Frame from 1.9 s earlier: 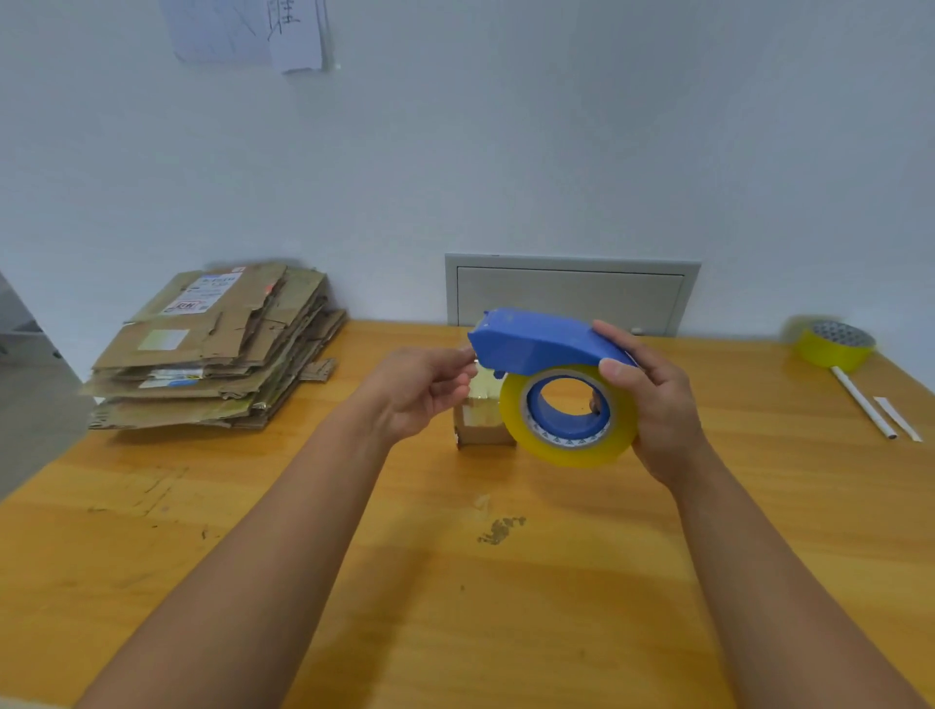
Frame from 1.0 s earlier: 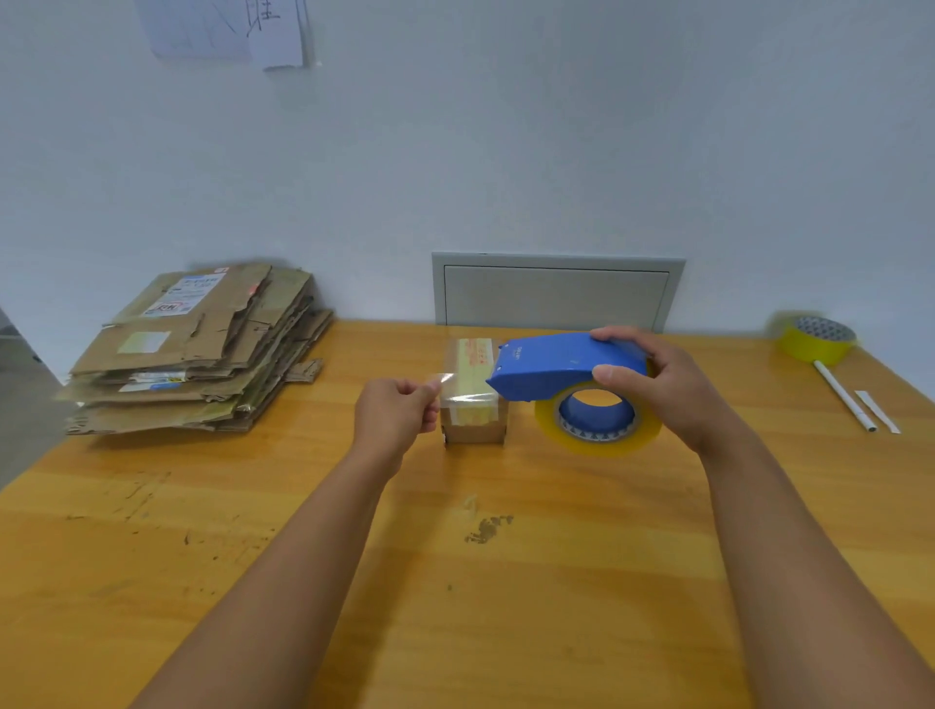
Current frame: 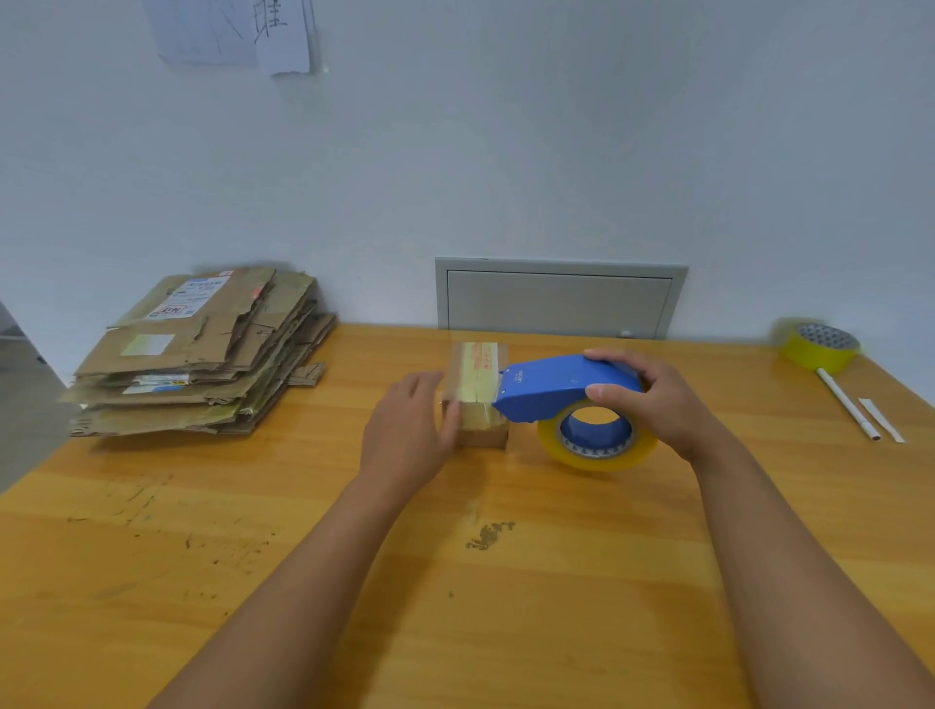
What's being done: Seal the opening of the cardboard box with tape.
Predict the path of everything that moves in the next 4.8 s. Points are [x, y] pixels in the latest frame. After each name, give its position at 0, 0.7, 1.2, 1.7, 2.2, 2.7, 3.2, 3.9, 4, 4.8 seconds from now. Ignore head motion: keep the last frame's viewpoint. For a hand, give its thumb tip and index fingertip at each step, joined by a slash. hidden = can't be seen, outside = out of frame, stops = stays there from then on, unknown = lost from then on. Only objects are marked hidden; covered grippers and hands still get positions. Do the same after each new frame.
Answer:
blue tape dispenser with yellow tape roll: [586, 403] [546, 417] [544, 423] [568, 428] [557, 418] [558, 414] [565, 412] [549, 396] stops
small cardboard box: [476, 395] [451, 390] [454, 381] [461, 387] [456, 387] [459, 391] [456, 386] [448, 373] [450, 373] [462, 378]
left hand: [458, 401]/[438, 368] [426, 429]/[446, 392] [473, 427]/[455, 398] [460, 434]/[451, 399] [443, 429]/[452, 393] [450, 424]/[459, 394] [471, 402]/[451, 403] [475, 412]/[453, 399] [483, 408]/[454, 398] [482, 417]/[464, 394]
right hand: [588, 388]/[579, 355] [550, 397]/[546, 364] [554, 406]/[554, 375] [564, 420]/[556, 379] [537, 385]/[534, 365] [522, 388]/[530, 372] [561, 376]/[576, 354] [549, 377]/[582, 357] [549, 379]/[583, 358] [558, 389]/[593, 368]

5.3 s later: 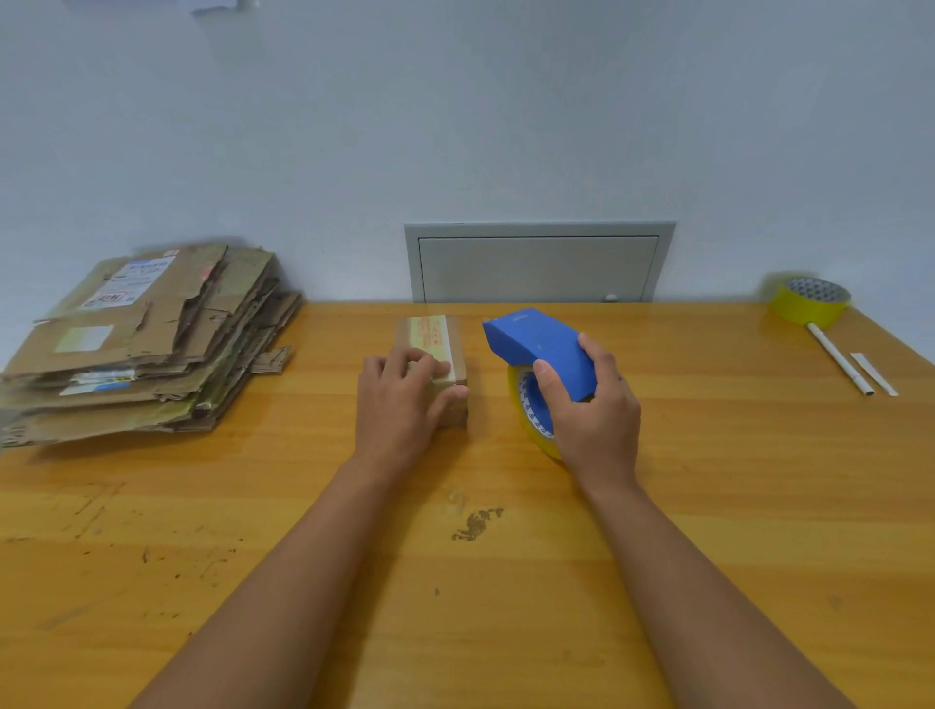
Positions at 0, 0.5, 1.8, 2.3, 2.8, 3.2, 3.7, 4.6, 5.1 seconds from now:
small cardboard box: [434, 364] [436, 362] [441, 364] [439, 367] [411, 375] [409, 376] [411, 365] [426, 367] [418, 374]
left hand: [461, 387]/[440, 374] [461, 383]/[445, 378] [454, 383]/[448, 361] [456, 399]/[454, 358] [459, 391]/[441, 359] [456, 382]/[442, 362] [436, 368]/[430, 363] [414, 388]/[419, 347] [424, 389]/[426, 347]

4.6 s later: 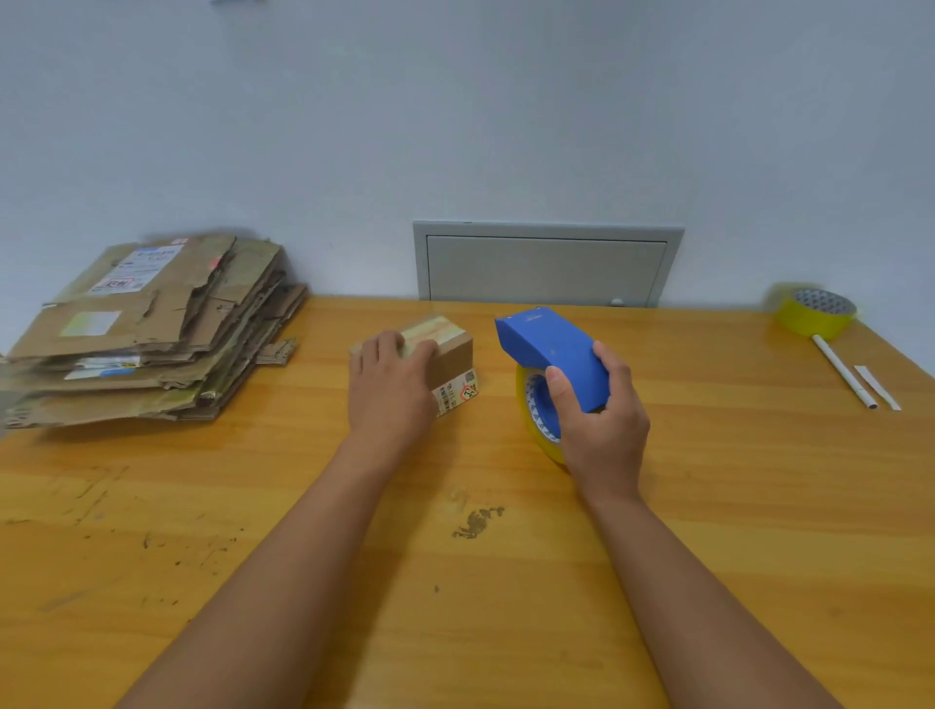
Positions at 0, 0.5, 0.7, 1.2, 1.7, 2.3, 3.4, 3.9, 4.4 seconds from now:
blue tape dispenser with yellow tape roll: [552, 371] [552, 373] [554, 373] [553, 372] [542, 366] [525, 380] [564, 384] [567, 369] [555, 386]
small cardboard box: [431, 364] [423, 371] [416, 368] [449, 374] [435, 377] stops
left hand: [419, 385]/[425, 345] [429, 387]/[432, 345] [477, 367]/[426, 343] [449, 404]/[450, 360] [419, 335]/[430, 342] [406, 350]/[437, 356] [391, 359]/[388, 374] [402, 371]/[399, 393] [402, 368]/[388, 397]
right hand: [554, 373]/[593, 346] [553, 372]/[593, 347] [554, 374]/[594, 347] [559, 371]/[595, 344] [586, 346]/[582, 315] [568, 356]/[552, 325] [575, 367]/[565, 321] [573, 349]/[558, 312] [562, 367]/[547, 332]

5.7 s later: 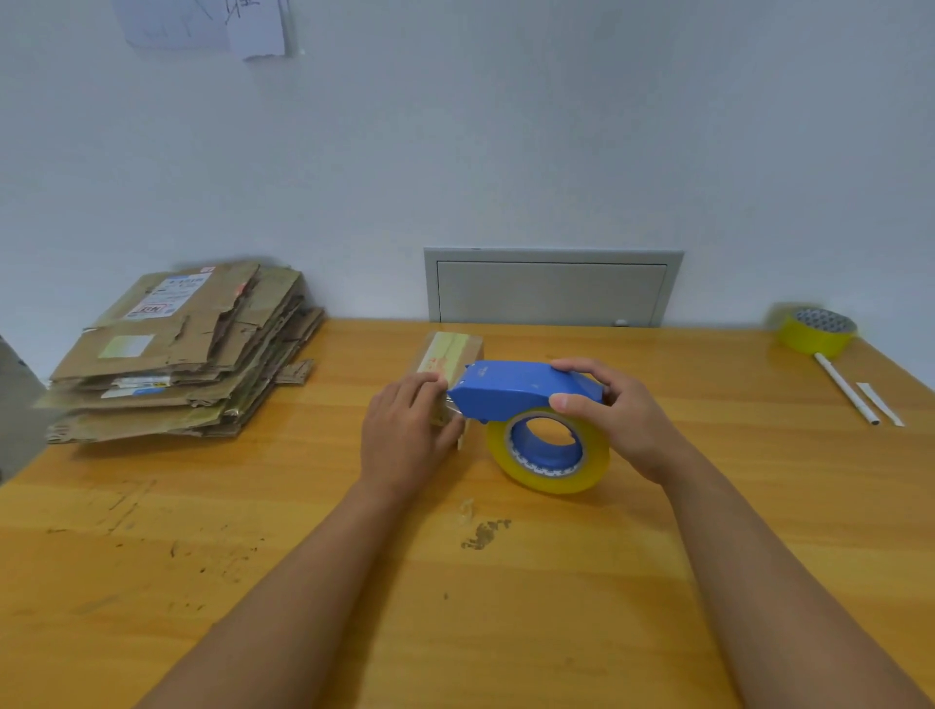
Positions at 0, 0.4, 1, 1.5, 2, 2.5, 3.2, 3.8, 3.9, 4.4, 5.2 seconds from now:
blue tape dispenser with yellow tape roll: [536, 418] [565, 420] [559, 426] [560, 382] [536, 381] stops
left hand: [457, 421]/[441, 388] [456, 419]/[440, 390] [436, 422]/[445, 385] [465, 394]/[445, 392] [467, 405]/[440, 395] [449, 382]/[444, 387] [455, 387]/[446, 388] [467, 406]/[444, 390] [468, 407]/[445, 392] [476, 405]/[446, 394] [466, 403]/[454, 384]
right hand: [549, 397]/[548, 365] [574, 405]/[567, 367] [531, 394]/[529, 376] [559, 359]/[582, 336] [532, 372]/[566, 348] [538, 381]/[572, 353] stops

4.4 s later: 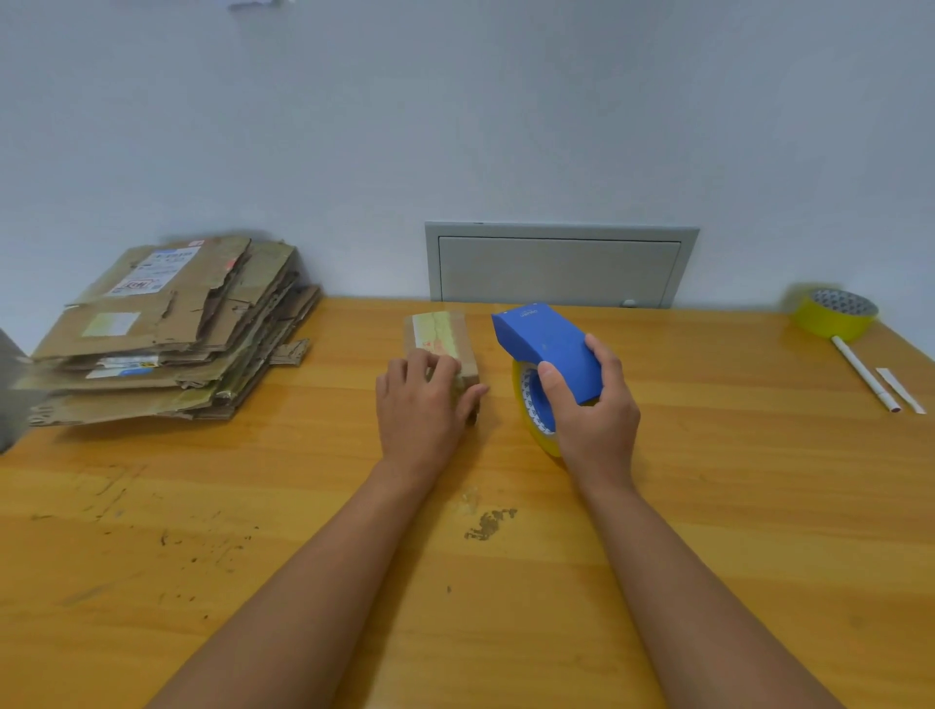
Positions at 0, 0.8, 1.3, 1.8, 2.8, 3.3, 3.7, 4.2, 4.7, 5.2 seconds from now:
blue tape dispenser with yellow tape roll: [548, 367] [549, 368] [549, 367] [548, 367] [547, 368] [549, 368] [548, 367] [549, 369] [523, 387] [550, 425]
small cardboard box: [443, 357] [444, 360] [438, 359] [437, 366] [427, 381] [427, 380] [428, 381] [427, 382] [377, 356] [391, 370]
left hand: [481, 389]/[449, 377] [470, 387]/[458, 366] [464, 380]/[458, 355] [473, 376]/[469, 371] [474, 380]/[472, 359] [483, 381]/[471, 371] [480, 380]/[472, 366] [474, 392]/[473, 362] [349, 328]/[334, 288] [300, 325]/[313, 310]
right hand: [549, 365]/[587, 336] [551, 367]/[587, 337] [551, 368]/[587, 337] [553, 369]/[589, 339] [554, 368]/[591, 338] [553, 369]/[591, 339] [553, 369]/[590, 339] [569, 370]/[586, 341] [501, 425]/[513, 357] [449, 394]/[461, 356]

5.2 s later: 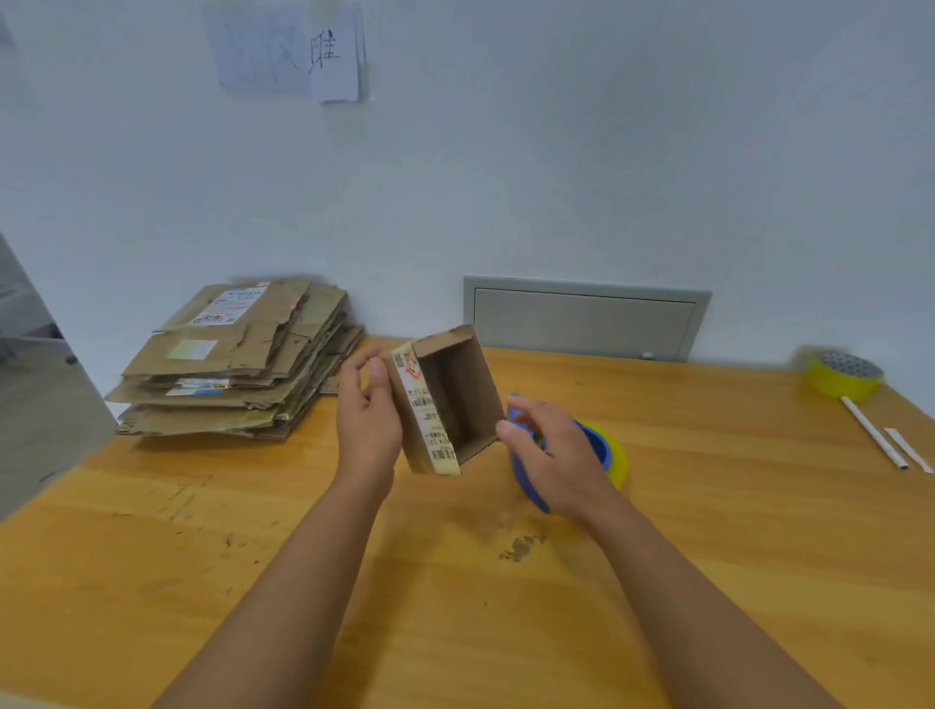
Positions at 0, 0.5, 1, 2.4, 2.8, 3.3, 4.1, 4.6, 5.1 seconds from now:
small cardboard box: [444, 401] [431, 401] [432, 383] [773, 445] [791, 451] [771, 412] [756, 367] stops
left hand: [372, 358]/[383, 346] [407, 382]/[387, 359] [429, 394]/[407, 369] [751, 484]/[725, 434] [734, 519]/[698, 471] [743, 524]/[704, 471] [743, 516]/[700, 458] [741, 512]/[703, 461] [653, 464]/[637, 405]
right hand: [494, 424]/[503, 393] [483, 372]/[469, 392] [451, 392]/[458, 378] [786, 477]/[803, 458] [755, 520]/[756, 491] [766, 480]/[797, 449] [717, 410]/[737, 386] [709, 419]/[730, 394] [636, 365]/[657, 327]

